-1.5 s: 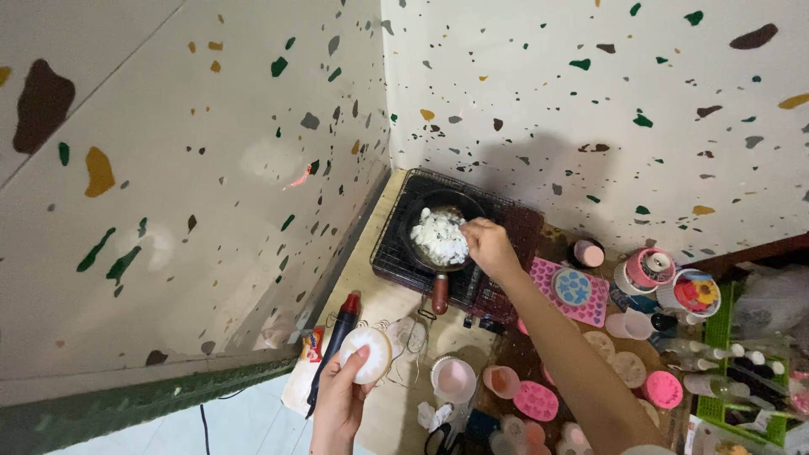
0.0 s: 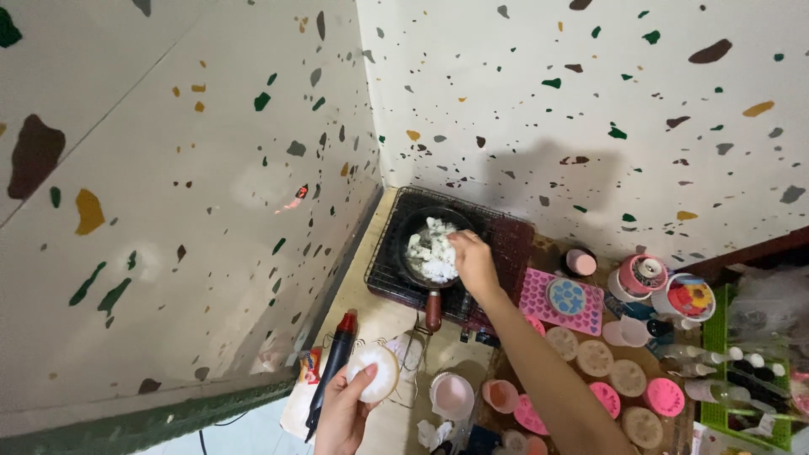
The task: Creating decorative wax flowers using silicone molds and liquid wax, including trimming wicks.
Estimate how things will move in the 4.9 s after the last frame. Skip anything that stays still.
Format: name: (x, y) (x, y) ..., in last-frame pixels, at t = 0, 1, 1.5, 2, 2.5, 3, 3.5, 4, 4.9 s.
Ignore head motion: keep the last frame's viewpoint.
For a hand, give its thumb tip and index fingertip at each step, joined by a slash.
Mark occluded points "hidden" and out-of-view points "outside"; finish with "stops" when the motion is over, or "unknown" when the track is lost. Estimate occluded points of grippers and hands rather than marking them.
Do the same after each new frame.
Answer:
round beige silicone mold: (373, 373) (374, 368) (375, 365) (381, 362) (374, 366) (376, 366) (374, 369) (366, 378) (405, 424)
white wax flower: (372, 372) (372, 368) (373, 365) (380, 362) (373, 366) (375, 366) (373, 369) (365, 378) (405, 424)
small metal spoon: (445, 238) (438, 253) (441, 254) (431, 260) (451, 251) (453, 246) (432, 271) (459, 249) (462, 412)
left hand: (370, 368)/(374, 358) (370, 364)/(375, 355) (371, 360)/(374, 353) (378, 355)/(384, 348) (373, 361)/(377, 356) (373, 361)/(379, 354) (371, 362)/(377, 353) (362, 372)/(369, 361) (409, 420)/(409, 403)
right hand: (456, 243)/(450, 236) (446, 255)/(443, 252) (452, 259)/(446, 254) (443, 262)/(440, 260) (463, 255)/(460, 252) (461, 253)/(460, 247) (441, 277)/(440, 273) (471, 255)/(468, 248) (462, 406)/(463, 395)

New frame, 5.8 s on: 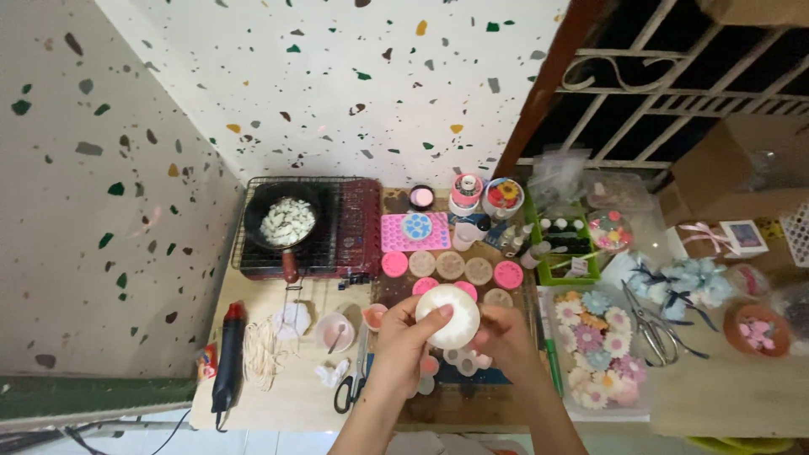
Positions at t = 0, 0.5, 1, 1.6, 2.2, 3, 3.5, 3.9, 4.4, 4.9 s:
round beige silicone mold: (447, 316) (469, 335) (479, 328) (491, 315) (488, 331) (488, 326) (488, 329) (489, 323) (493, 331) (499, 314)
white wax flower: (447, 317) (473, 336) (484, 328) (498, 316) (494, 330) (494, 326) (492, 329) (496, 326) (499, 333) (505, 319)
left hand: (446, 308)/(448, 300) (459, 306)/(472, 310) (472, 310)/(462, 314) (477, 295)/(490, 302) (482, 302)/(498, 311) (481, 301)/(491, 312) (481, 304)/(491, 309) (490, 313)/(486, 305) (466, 311)/(485, 310) (476, 305)/(482, 295)
right hand: (481, 325)/(464, 326) (490, 354)/(478, 345) (491, 336)/(489, 337) (518, 331)/(500, 330) (504, 359)/(497, 353) (498, 361)/(492, 343) (492, 362)/(490, 341) (516, 316)/(511, 306) (537, 315)/(512, 305) (536, 316)/(518, 293)

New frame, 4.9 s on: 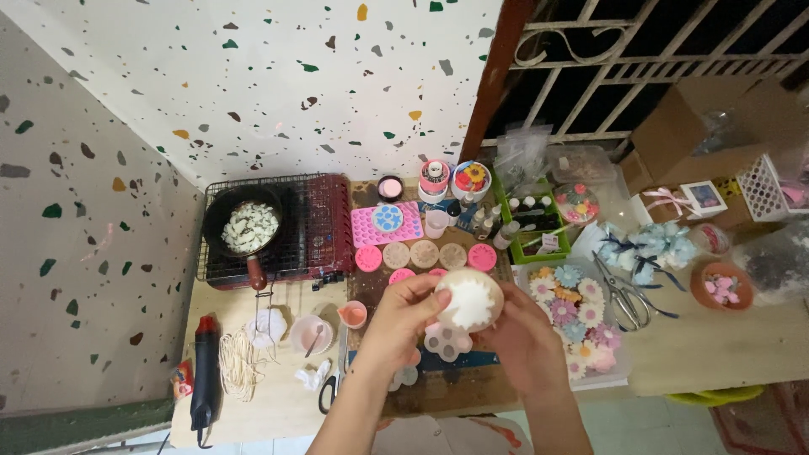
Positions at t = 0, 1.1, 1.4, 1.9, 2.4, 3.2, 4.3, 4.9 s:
round beige silicone mold: (469, 300) (475, 292) (477, 299) (476, 309) (491, 315) (475, 303) (368, 280) (368, 280)
white wax flower: (468, 303) (485, 302) (503, 306) (591, 334) (595, 336) (594, 315) stops
left hand: (445, 293)/(452, 282) (464, 300)/(467, 291) (465, 298)/(474, 295) (467, 299)/(472, 301) (479, 303)/(489, 304) (451, 311)/(460, 299) (237, 388)/(253, 388) (237, 382)/(252, 370)
right hand: (505, 297)/(487, 277) (467, 315)/(503, 274) (481, 315)/(512, 286) (586, 344)/(592, 327) (597, 334)/(604, 325) (494, 317)/(497, 302) (375, 278)/(363, 272) (363, 326)/(350, 286)

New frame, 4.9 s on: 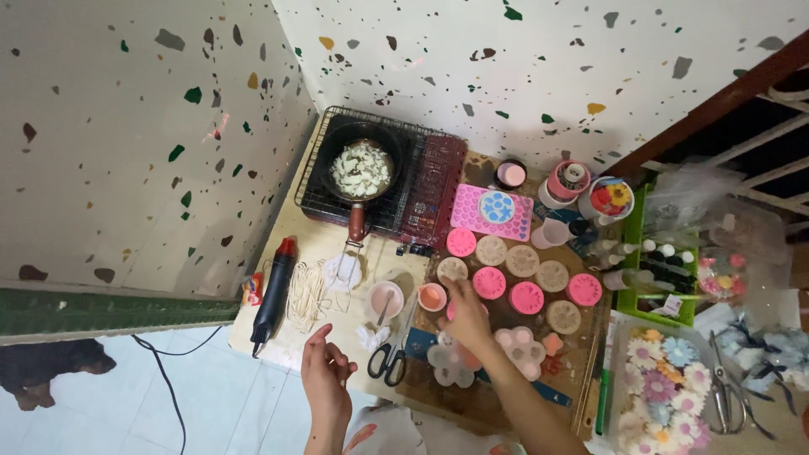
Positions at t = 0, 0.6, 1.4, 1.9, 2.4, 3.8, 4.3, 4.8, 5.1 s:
small plastic cup with orange wax: (432, 297) (519, 326) (592, 331) (611, 332) (599, 335) stops
left hand: (317, 338)/(331, 327) (362, 323)/(372, 319) unknown
right hand: (441, 320)/(444, 276) (505, 339)/(522, 323) (568, 337)/(625, 332) (600, 346)/(615, 336) (575, 322)/(564, 325) (504, 322)/(479, 305) (512, 339)/(507, 342) (409, 358)/(413, 366) (381, 363)/(397, 369)

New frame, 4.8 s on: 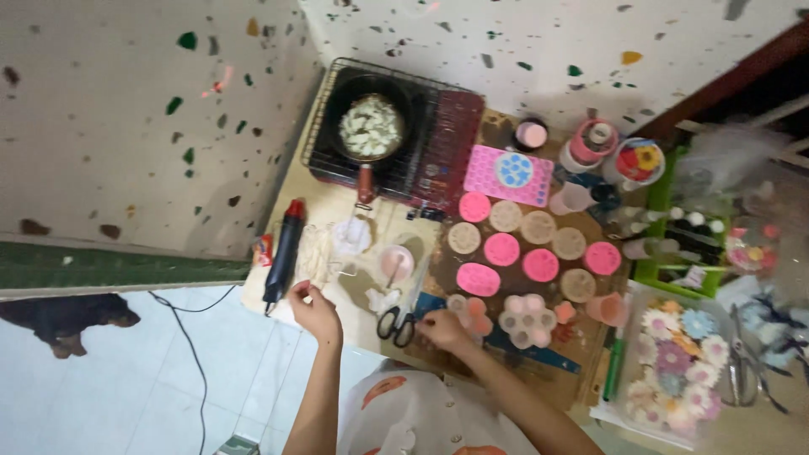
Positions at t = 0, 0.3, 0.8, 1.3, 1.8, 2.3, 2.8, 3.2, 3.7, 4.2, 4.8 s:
large black-handled scissors: (402, 312) (401, 313) (415, 318) (427, 358) (413, 321) (451, 354) (444, 368) (437, 366) (450, 377) (476, 336) (484, 313)
bundle of cream wick string: (315, 255) (315, 255) (316, 246) (291, 289) (343, 318) (348, 309) (348, 309) (355, 314) (357, 339) stops
crumpled white tissue: (382, 301) (382, 301) (382, 301) (382, 301) (382, 301) (405, 291) (297, 282) (305, 276) stops
single piece of wick: hidden hidden hidden hidden hidden hidden hidden hidden (357, 261) (407, 312) (418, 308)
left hand: (310, 282)/(306, 280) (314, 264)/(308, 252) (328, 264)/(310, 260) (305, 309)/(290, 308) (340, 343)/(328, 331) (402, 303)/(404, 285) (309, 298)/(288, 288) (379, 315)/(365, 288) (357, 265)/(353, 268) (403, 321)/(408, 309) (423, 309)/(428, 307)
right hand: (419, 322)/(423, 330) (391, 327)/(407, 333) (410, 332)/(421, 342) (421, 350)/(429, 367) (410, 321)/(418, 338) (452, 353)/(452, 375) (447, 377)/(448, 389) (444, 379)/(445, 386) (450, 387)/(451, 402) (436, 353)/(451, 350) (446, 321)/(464, 322)

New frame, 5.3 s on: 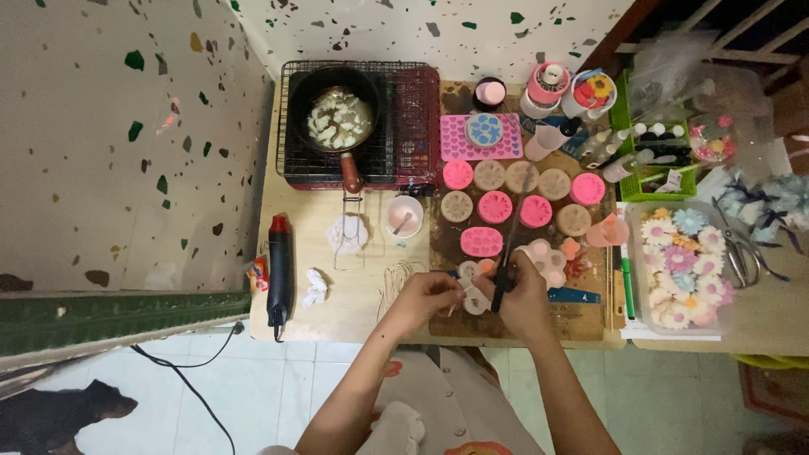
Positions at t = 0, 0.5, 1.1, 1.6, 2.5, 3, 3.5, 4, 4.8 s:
large black-handled scissors: (508, 245) (487, 336) (481, 334) (484, 346) (486, 352) (492, 357) (501, 353) (495, 358) (530, 274)
single piece of wick: (454, 301) (452, 261) (451, 272) (453, 278) (453, 281) (453, 282) (445, 266) (445, 256) (471, 309)
left hand: (460, 293)/(460, 297) (443, 270)/(447, 268) (442, 275)/(445, 277) (442, 284)/(449, 273) (444, 292)/(462, 276) (443, 292)/(462, 276) (444, 275)/(457, 254) (440, 259)/(435, 240) (468, 304)/(476, 249)
right hand: (476, 276)/(497, 273) (478, 349)/(487, 335) (477, 358)/(492, 359) (483, 367)/(485, 369) (492, 378)/(494, 388) (494, 383)/(497, 387) (500, 372)/(507, 388) (494, 371)/(495, 387) (486, 300)/(501, 291)

